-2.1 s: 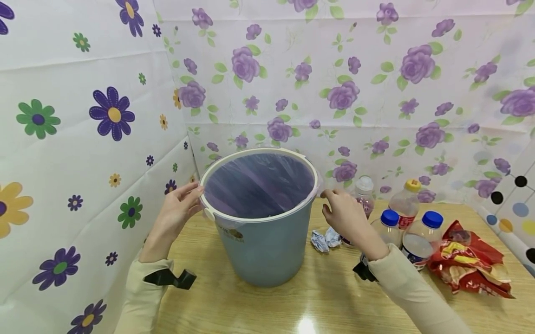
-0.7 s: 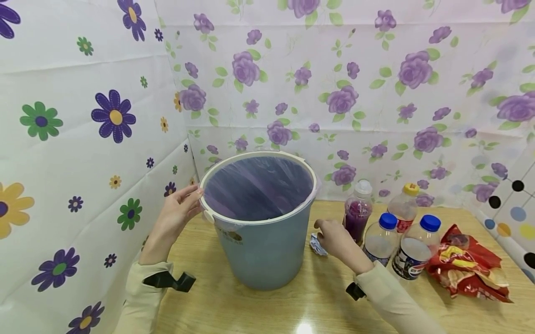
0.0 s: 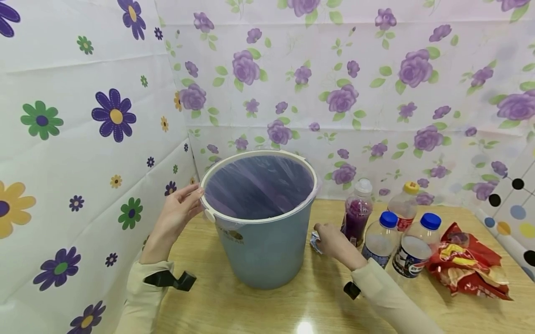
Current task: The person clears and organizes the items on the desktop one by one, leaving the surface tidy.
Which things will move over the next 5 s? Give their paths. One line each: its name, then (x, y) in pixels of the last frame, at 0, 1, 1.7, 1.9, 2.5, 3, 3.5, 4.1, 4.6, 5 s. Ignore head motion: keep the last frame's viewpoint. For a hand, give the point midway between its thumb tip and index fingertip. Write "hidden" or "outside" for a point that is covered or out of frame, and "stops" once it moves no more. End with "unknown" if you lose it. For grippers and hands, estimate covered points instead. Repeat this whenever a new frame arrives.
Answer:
crumpled white paper ball: (316, 242) (313, 248) (315, 256) (315, 255) (318, 250) (319, 237) (318, 226) (321, 219) (324, 214) (325, 211)
right hand: (313, 236) (309, 247) (315, 256) (316, 258) (315, 248) (314, 232) (311, 221) (315, 214) (319, 208) (320, 206)

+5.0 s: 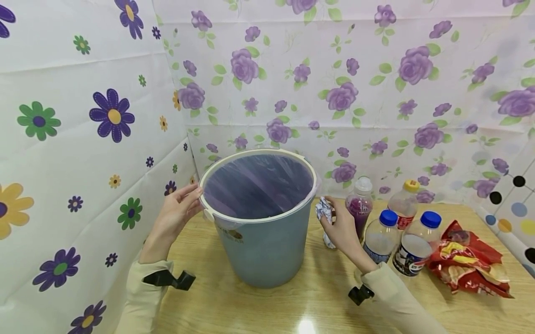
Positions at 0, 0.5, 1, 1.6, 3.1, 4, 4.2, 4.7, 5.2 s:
crumpled white paper ball: (324, 210) (326, 204) (330, 199) (333, 190) (327, 170) (315, 165) (311, 166) hidden hidden
right hand: (320, 205) (323, 201) (326, 197) (330, 188) (328, 173) (317, 167) (313, 168) (298, 176) (313, 172)

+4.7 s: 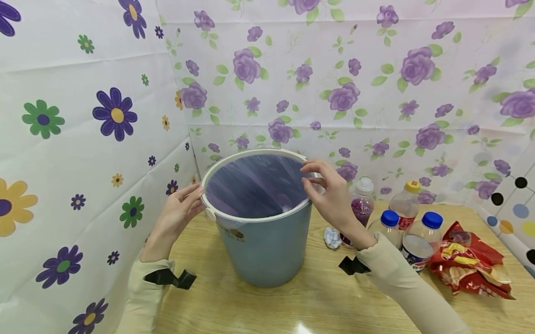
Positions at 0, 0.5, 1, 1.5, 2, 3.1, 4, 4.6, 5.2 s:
crumpled white paper ball: (333, 238) (333, 238) (333, 238) (333, 238) (333, 238) hidden (321, 248) (320, 249) (319, 241)
right hand: (299, 176) (315, 172) (324, 179) (322, 193) (319, 210) (316, 233) (316, 255) (315, 252) (311, 242)

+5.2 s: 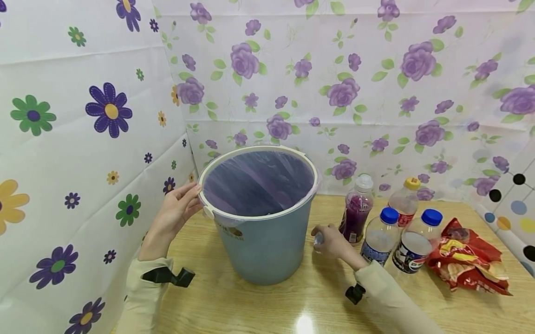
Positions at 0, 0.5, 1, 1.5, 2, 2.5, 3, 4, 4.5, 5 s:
crumpled white paper ball: (318, 238) (318, 230) (320, 224) (322, 222) (323, 216) (326, 210) (330, 202) (335, 192) (336, 188) (335, 183)
right hand: (310, 240) (308, 229) (310, 221) (312, 218) (315, 211) (319, 204) (323, 198) (328, 187) (329, 182) (328, 177)

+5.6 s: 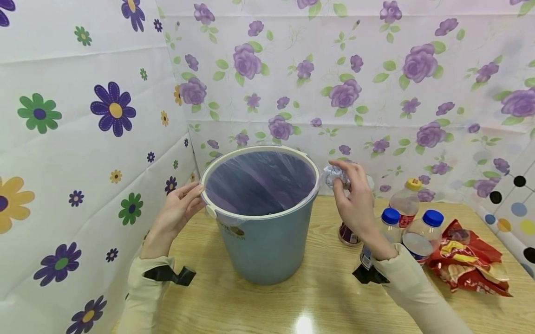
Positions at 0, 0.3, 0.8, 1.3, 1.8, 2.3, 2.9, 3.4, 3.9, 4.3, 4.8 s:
crumpled white paper ball: (335, 176) (334, 174) (331, 167) (323, 165) (309, 168) (293, 184) hidden hidden hidden hidden hidden
right hand: (330, 169) (330, 166) (327, 158) (317, 156) (300, 157) (286, 163) (305, 170) (326, 167) (342, 169) (349, 180) (364, 201)

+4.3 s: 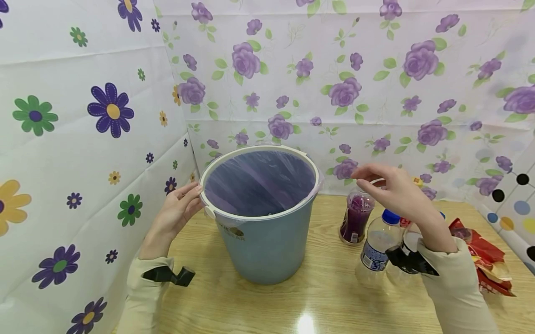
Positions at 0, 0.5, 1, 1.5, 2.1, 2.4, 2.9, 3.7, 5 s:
clear bottle with blue cap and blue label: (380, 242) (380, 242) (380, 242) (379, 245) (377, 240) (369, 239) (366, 239) (360, 229) (356, 211)
right hand: (348, 180) (364, 201) (368, 214) (368, 222) (369, 225) (359, 226) (356, 233) (352, 221) (353, 195)

